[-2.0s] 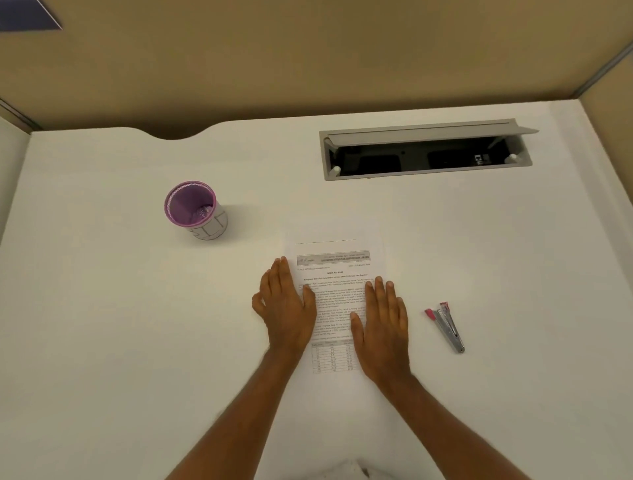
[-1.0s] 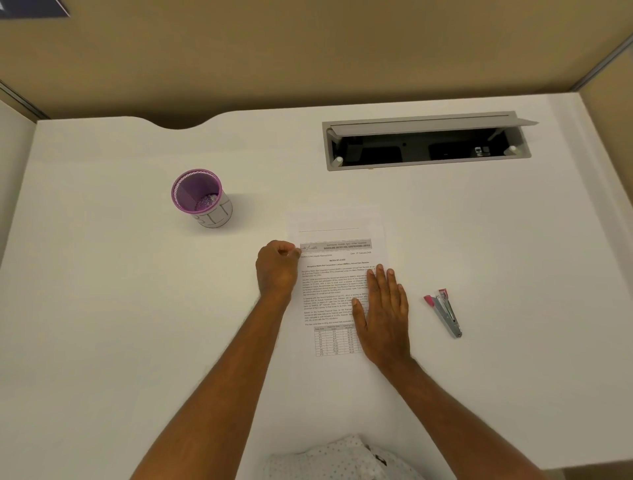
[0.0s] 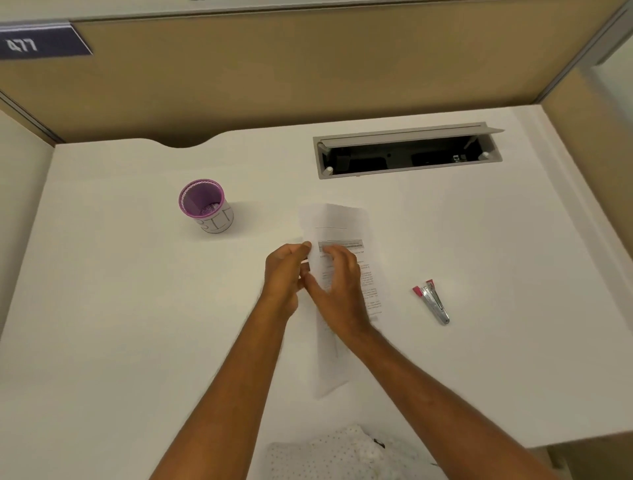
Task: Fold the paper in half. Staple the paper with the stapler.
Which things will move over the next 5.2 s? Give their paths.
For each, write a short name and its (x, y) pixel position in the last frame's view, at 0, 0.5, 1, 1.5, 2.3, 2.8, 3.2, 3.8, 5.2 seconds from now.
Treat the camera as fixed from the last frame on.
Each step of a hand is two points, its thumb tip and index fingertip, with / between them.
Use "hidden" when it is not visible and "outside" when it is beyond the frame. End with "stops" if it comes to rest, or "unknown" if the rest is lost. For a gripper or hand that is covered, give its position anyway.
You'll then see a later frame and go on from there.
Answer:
printed paper sheets: (344, 292) (348, 305) (338, 331) (348, 332) (368, 337) (381, 321) (385, 319) (390, 310) (391, 305)
small silver and pink stapler: (433, 303) (433, 303) (433, 303) (431, 289) (367, 275) (365, 294) (364, 293) (356, 288) (350, 292)
left hand: (306, 243)/(312, 249) (307, 233)/(291, 217) (309, 268)/(305, 272) (305, 272)/(303, 277) (323, 289)/(320, 292) (323, 285)/(322, 284) (338, 275)/(337, 281) (335, 277)/(336, 281) (336, 273)/(331, 280)
right hand: (305, 272)/(324, 248) (335, 286)/(330, 269) (337, 283)/(341, 269) (417, 292)/(436, 284) (374, 281)/(367, 277) (353, 295)/(361, 304) (359, 291)/(359, 284) (350, 287)/(351, 278) (348, 295)/(345, 285)

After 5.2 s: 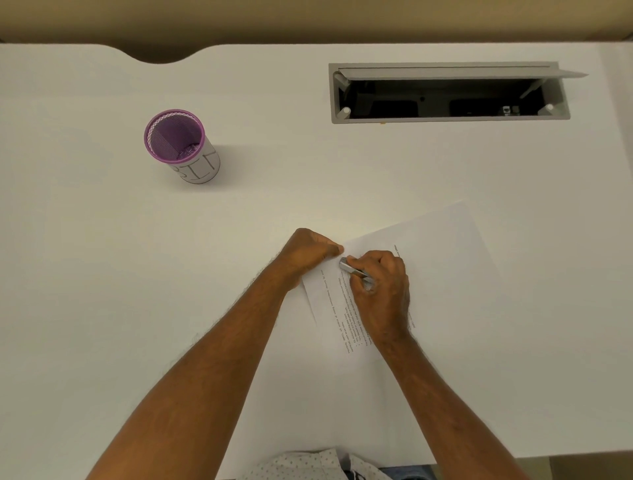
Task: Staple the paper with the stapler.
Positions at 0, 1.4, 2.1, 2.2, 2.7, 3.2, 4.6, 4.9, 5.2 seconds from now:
printed paper sheets: (401, 285) (401, 286) (400, 285) (400, 285) (396, 289) (397, 290) (404, 296) (392, 280) (388, 243)
small silver and pink stapler: (357, 272) (363, 263) (362, 262) (363, 261) (374, 252) (363, 264) (425, 230) (413, 267) (380, 293)
left hand: (342, 246)/(335, 253) (342, 245)/(340, 249) (343, 246)/(340, 251) (344, 246)/(339, 250) (342, 249)/(339, 254) (342, 247)/(340, 251) (387, 199)/(366, 147) (383, 216)/(382, 210) (367, 231)/(377, 219)
right hand: (355, 275)/(352, 263) (356, 262)/(362, 249) (354, 261)/(357, 248) (355, 259)/(357, 246) (365, 241)/(364, 244) (354, 261)/(357, 252) (418, 227)/(430, 234) (408, 262)/(416, 259) (368, 297)/(391, 279)

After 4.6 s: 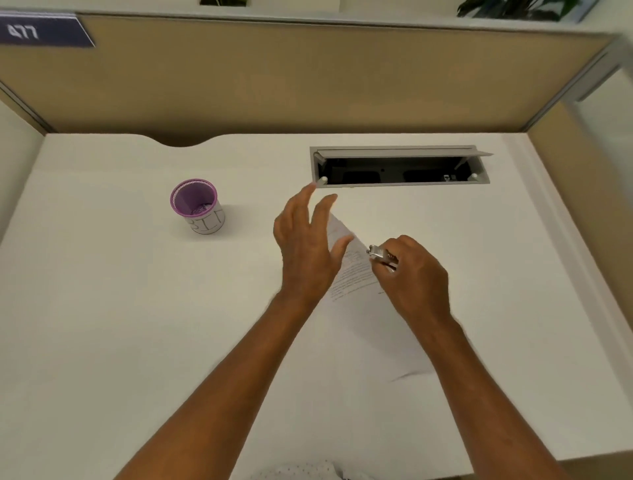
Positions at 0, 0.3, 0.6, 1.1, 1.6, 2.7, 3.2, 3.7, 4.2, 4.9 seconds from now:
printed paper sheets: (371, 307) (360, 293) (355, 266) (360, 299) (349, 303) (391, 313) (368, 306) (368, 300) (366, 302) (366, 311)
small silver and pink stapler: (383, 257) (373, 281) (352, 303) (349, 302) (324, 308) (356, 293) (331, 312) (330, 309) stops
left hand: (353, 235)/(336, 200) (349, 244)/(349, 242) (340, 256)/(347, 249) (313, 282)/(320, 285) (301, 297)/(307, 302) (319, 289)/(330, 292) (311, 300)/(311, 307) stops
right hand: (378, 256)/(386, 260) (368, 275)/(376, 276) (343, 306)/(359, 291) (346, 312)/(351, 299) (326, 314)/(325, 307) (354, 299)/(354, 290) (332, 315)/(329, 307) (334, 311)/(328, 298) (330, 310)/(327, 296) (327, 301)/(328, 310)

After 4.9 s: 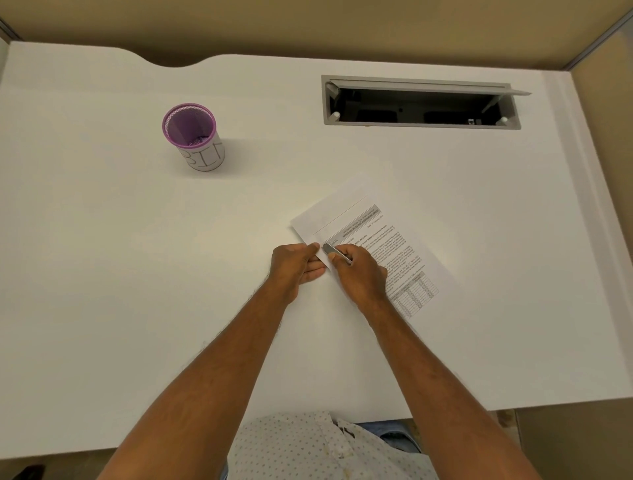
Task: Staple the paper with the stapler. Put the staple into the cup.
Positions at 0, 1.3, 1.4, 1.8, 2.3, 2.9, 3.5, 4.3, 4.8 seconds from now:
printed paper sheets: (376, 260) (360, 285) (360, 285) (353, 285) stops
small silver and pink stapler: (338, 254) (355, 258) (356, 258) (395, 242) (401, 246) (407, 250) stops
tiny metal staple: hidden hidden hidden hidden hidden hidden (325, 242) (246, 149) (188, 125)
left hand: (318, 248)/(319, 253) (310, 241)/(305, 251) (311, 240)/(306, 251) (306, 229)/(299, 244) (305, 231)/(290, 230) (312, 256)/(296, 227) (311, 256)/(295, 226) (227, 167)/(184, 163) (216, 135)/(167, 126)
right hand: (335, 249)/(335, 258) (357, 248)/(348, 258) (360, 247)/(351, 258) (392, 248)/(400, 237) (378, 247)/(386, 233) (330, 243)/(328, 234) (329, 242)/(327, 241) (253, 140)/(246, 145) (188, 123)/(188, 115)

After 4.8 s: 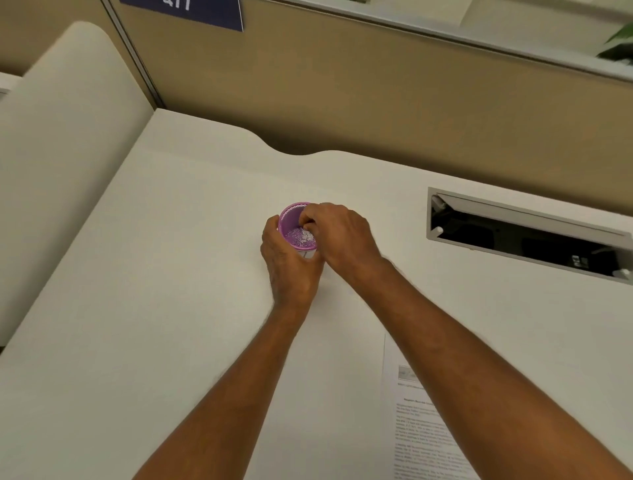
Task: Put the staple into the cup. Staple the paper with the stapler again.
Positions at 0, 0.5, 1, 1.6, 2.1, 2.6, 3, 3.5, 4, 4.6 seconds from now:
printed paper sheets: (433, 426) (433, 426) (433, 426) (433, 426) (433, 426) (433, 426) (433, 426) (425, 435) (435, 440) (469, 377)
small silver and pink stapler: (509, 411) (509, 411) (509, 411) (509, 411) (611, 450) outside stops
left hand: (327, 240)/(279, 220) (327, 242)/(277, 219) (393, 345)/(369, 312) (433, 418)/(421, 374) (434, 420)/(421, 373) (435, 420)/(421, 374) (429, 379)/(397, 345) (424, 362)/(388, 342) (449, 390)/(435, 378) (493, 351)/(493, 338)
right hand: (306, 226)/(305, 215) (316, 223)/(314, 215) (436, 352)/(435, 340) (477, 428)/(483, 403) (554, 428)/(553, 396) (468, 435)/(492, 406) (465, 434)/(489, 405) (464, 434)/(489, 404) (466, 434)/(490, 405) (555, 390)/(562, 373)

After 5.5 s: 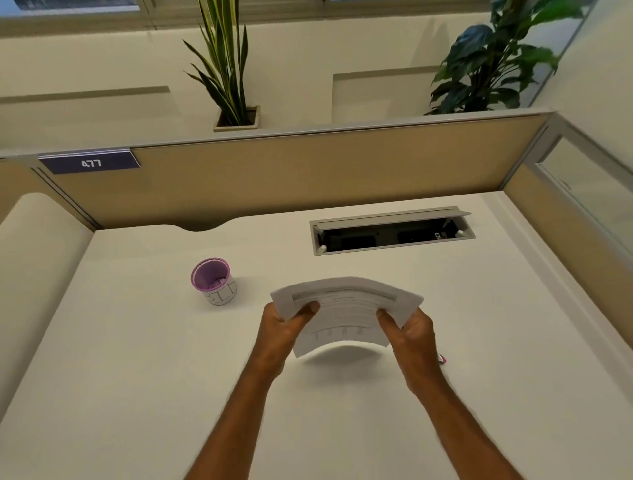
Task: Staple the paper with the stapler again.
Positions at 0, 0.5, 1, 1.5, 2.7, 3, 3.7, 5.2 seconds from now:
printed paper sheets: (344, 315) (347, 319) (343, 361) (340, 377) (346, 365) (345, 369) (342, 360) (328, 326)
small silver and pink stapler: (441, 359) (441, 359) (441, 359) (426, 332) (349, 290) (351, 299) (385, 289) (424, 363)
left hand: (316, 302)/(315, 286) (321, 303)/(320, 293) (314, 307)/(321, 317) (312, 321)/(319, 328) (332, 309)/(335, 318) (333, 312)/(334, 320) (317, 307)/(322, 321) (290, 325)/(289, 325)
right hand: (377, 311)/(385, 298) (377, 323)/(379, 308) (396, 351)/(402, 336) (418, 356)/(430, 347) (343, 304)/(339, 286) (341, 310)/(342, 296) (376, 293)/(384, 279) (369, 342)/(368, 325)

